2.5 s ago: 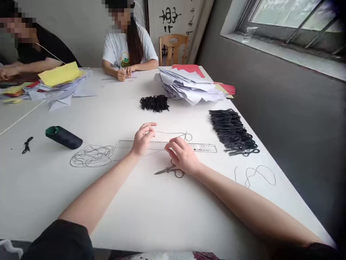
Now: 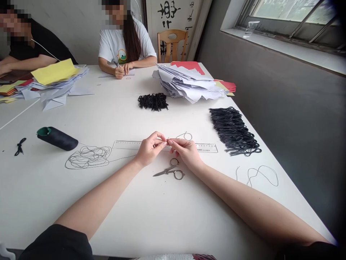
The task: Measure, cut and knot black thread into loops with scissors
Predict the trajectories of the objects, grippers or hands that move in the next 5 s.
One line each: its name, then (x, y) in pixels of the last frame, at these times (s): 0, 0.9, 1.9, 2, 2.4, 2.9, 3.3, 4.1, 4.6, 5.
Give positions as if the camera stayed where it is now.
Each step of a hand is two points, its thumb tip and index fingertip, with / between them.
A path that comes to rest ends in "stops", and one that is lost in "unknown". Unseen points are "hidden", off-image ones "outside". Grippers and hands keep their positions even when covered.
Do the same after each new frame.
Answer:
length of black thread: (174, 138) (174, 137) (174, 138) (174, 139) (177, 134) (172, 138) (169, 144) (181, 134) (185, 131) (185, 131)
loose tangle of black thread: (89, 157) (89, 157) (89, 158) (89, 158) (89, 158) (90, 158) (91, 158) (97, 158) (99, 159) (99, 160)
left hand: (167, 142)/(163, 143) (166, 141)/(165, 139) (169, 143)/(167, 150) (169, 142)/(168, 148) (167, 137)/(161, 144) (164, 137)/(160, 143) (169, 140)/(163, 146) (172, 147)/(171, 149) (169, 145)/(168, 148) (167, 144)/(166, 146)
right hand: (169, 142)/(166, 144) (169, 141)/(168, 144) (169, 141)/(169, 144) (171, 139)/(171, 143) (201, 116)/(204, 123) (184, 131)/(179, 127) (168, 145)/(167, 147) (188, 123)/(190, 128) (200, 119)/(200, 124) (203, 119)/(202, 123)

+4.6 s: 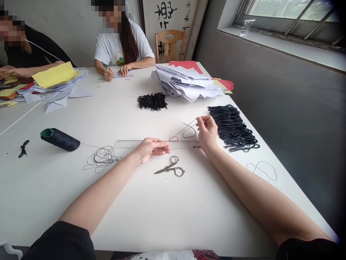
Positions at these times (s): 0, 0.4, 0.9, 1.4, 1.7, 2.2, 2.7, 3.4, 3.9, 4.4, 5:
small metal scissors: (169, 168) (169, 168) (169, 168) (169, 168) (169, 164) (168, 160) (168, 160) (171, 174) (168, 178) stops
length of black thread: (184, 129) (183, 129) (183, 132) (183, 132) (182, 133) (182, 132) (182, 132) (182, 133) (182, 133) (183, 132) (179, 136)
left hand: (169, 143)/(168, 146) (167, 142)/(166, 144) (166, 142)/(166, 145) (167, 142)/(166, 146) (167, 142)/(165, 145) (166, 143)/(165, 146) (167, 142)/(165, 146) (167, 142)/(166, 146) (168, 145)/(164, 146) (169, 145)/(166, 147) (154, 133)/(150, 136)
right hand: (198, 117)/(199, 122) (201, 117)/(200, 121) (183, 164)/(177, 166) (180, 171)/(178, 170) (164, 171)/(177, 169) (162, 165)/(175, 168) (163, 165)/(173, 167) (179, 180)/(177, 175) (170, 153)/(166, 158) (166, 152)/(166, 155) (166, 158)/(168, 159)

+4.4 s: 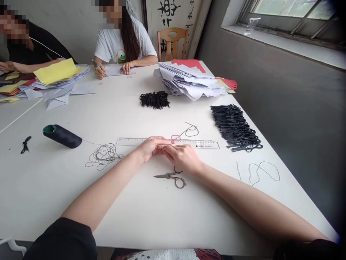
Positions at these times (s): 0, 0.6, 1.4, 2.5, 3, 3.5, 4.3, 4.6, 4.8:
length of black thread: (186, 131) (183, 134) (179, 134) (179, 134) (181, 134) (181, 134) (181, 130) (180, 131) (178, 139)
left hand: (172, 143)/(169, 146) (157, 131)/(153, 134) (175, 138)/(172, 142) (173, 140)/(172, 145) (171, 138)/(171, 144) (173, 139)/(171, 146) (168, 135)/(164, 140) stops
right hand: (169, 150)/(168, 154) (169, 156)/(171, 158) (174, 139)/(176, 144) (175, 138)/(176, 142) (173, 139)/(170, 139) (173, 139)/(170, 138) (209, 111)/(211, 119) (197, 119)/(196, 119) (187, 127)/(186, 116)

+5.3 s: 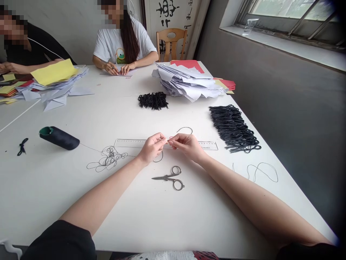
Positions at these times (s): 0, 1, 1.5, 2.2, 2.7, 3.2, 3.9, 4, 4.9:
small metal scissors: (168, 178) (168, 178) (168, 178) (168, 178) (165, 183) (165, 155) (166, 154) (166, 154) (167, 168)
length of black thread: (177, 134) (184, 133) (185, 131) (181, 133) stops
loose tangle of black thread: (108, 158) (108, 160) (108, 160) (108, 159) (108, 159) (108, 158) (107, 159) (107, 159) (98, 166)
left hand: (170, 138)/(164, 143) (174, 147)/(172, 150) (170, 142)/(169, 145) (161, 132)/(159, 135) (162, 134)/(161, 136) (163, 135)/(161, 138) (165, 136)/(162, 140) stops
right hand: (169, 142)/(169, 144) (197, 121)/(200, 124) (202, 119)/(204, 124) (181, 182)/(177, 180) (176, 182)/(172, 181) (165, 166)/(174, 162) (165, 162)/(176, 163) (165, 162)/(176, 164) (175, 172)/(174, 173)

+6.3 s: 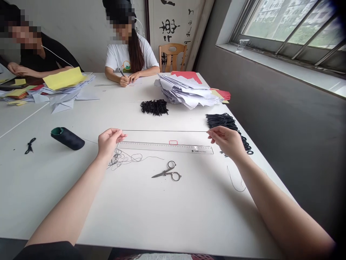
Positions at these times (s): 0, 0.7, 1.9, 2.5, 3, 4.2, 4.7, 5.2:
length of black thread: (165, 131) (170, 145) (170, 145) (170, 145) (170, 145) (176, 169) (161, 160) (158, 148)
left hand: (123, 130)/(121, 133) (140, 141)/(142, 132) (142, 141)/(144, 144) (144, 142)/(145, 146) (146, 144)/(146, 147) (164, 184)/(170, 189) (168, 127)/(174, 124) (171, 140)/(168, 140)
right hand: (209, 132)/(209, 135) (200, 145)/(201, 148) (199, 146)/(200, 149) (199, 146)/(199, 149) (199, 146)/(199, 148) (192, 173)/(185, 163) (172, 130)/(167, 124) (176, 133)/(172, 130)

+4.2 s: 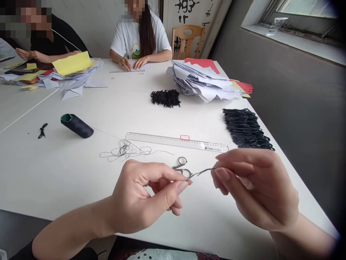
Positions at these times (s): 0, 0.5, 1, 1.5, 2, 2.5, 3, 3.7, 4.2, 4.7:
length of black thread: (202, 172) (175, 157) (173, 143) (135, 127) (153, 129) (159, 131) stops
left hand: (187, 189)/(194, 195) (187, 120)/(193, 117) (188, 134)/(184, 135) (119, 76)/(120, 76) (175, 125)/(175, 129) (177, 131)/(176, 135) (179, 131)/(177, 135) (178, 130)/(178, 133) (181, 132)/(180, 136) (180, 133)/(180, 137)
right hand: (219, 177)/(217, 166) (192, 124)/(186, 116) (195, 127)/(190, 123) (175, 153)/(177, 155) (179, 139)/(181, 142) (184, 127)/(185, 133) (181, 131)/(181, 135) (186, 127)/(182, 128) (182, 129)/(177, 132) (182, 130)/(179, 136)

